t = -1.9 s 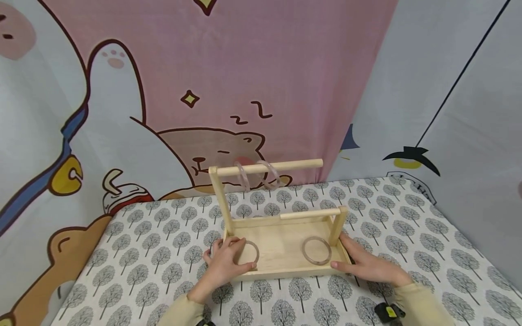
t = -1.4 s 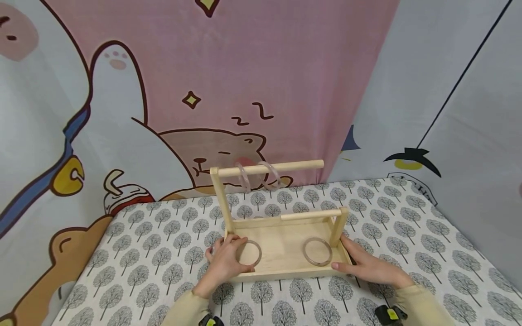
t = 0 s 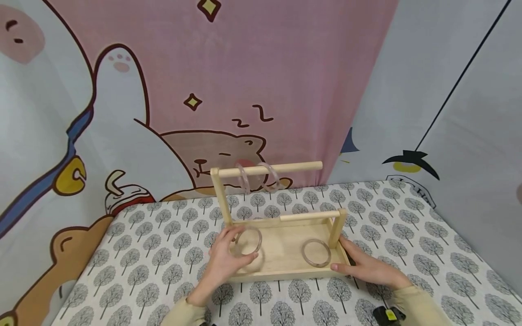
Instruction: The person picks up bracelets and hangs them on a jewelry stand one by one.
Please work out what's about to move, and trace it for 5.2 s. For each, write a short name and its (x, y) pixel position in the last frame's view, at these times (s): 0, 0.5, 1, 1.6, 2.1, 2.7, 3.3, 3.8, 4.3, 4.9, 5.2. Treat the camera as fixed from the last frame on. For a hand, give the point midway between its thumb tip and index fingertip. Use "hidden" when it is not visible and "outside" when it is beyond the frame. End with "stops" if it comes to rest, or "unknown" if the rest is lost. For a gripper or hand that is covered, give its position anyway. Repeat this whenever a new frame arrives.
translucent pink bangle: (248, 242) (254, 241) (261, 235) (275, 228) (289, 224) (302, 217) (311, 220) stops
left hand: (256, 243) (262, 242) (270, 236) (282, 228) (296, 224) (310, 217) (319, 222) (317, 218) (301, 217) (291, 228) (296, 240)

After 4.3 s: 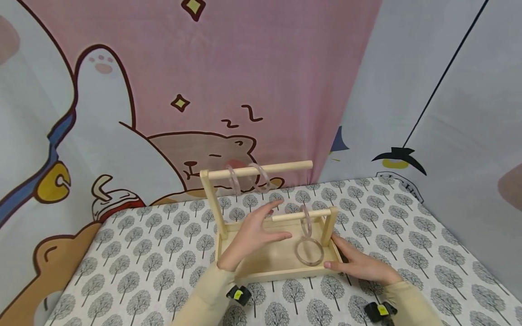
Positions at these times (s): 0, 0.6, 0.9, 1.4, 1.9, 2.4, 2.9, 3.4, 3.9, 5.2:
translucent pink bangle: (308, 252) (308, 252) (308, 252) (308, 252) (307, 253) (284, 257) (269, 257) (256, 254) (254, 253) (252, 247)
left hand: (293, 217) (283, 228) (288, 239) (308, 256) (306, 265) (284, 265) (272, 260) (262, 255) (262, 254) (262, 248)

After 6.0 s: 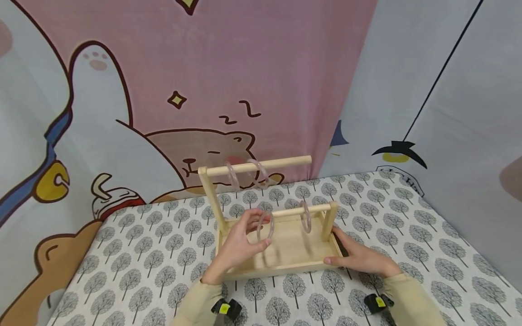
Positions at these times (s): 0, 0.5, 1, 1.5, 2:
translucent pink bangle: (265, 228) (273, 223) (284, 221) (289, 220) (292, 219)
left hand: (273, 227) (281, 222) (292, 220) (295, 219) (297, 218)

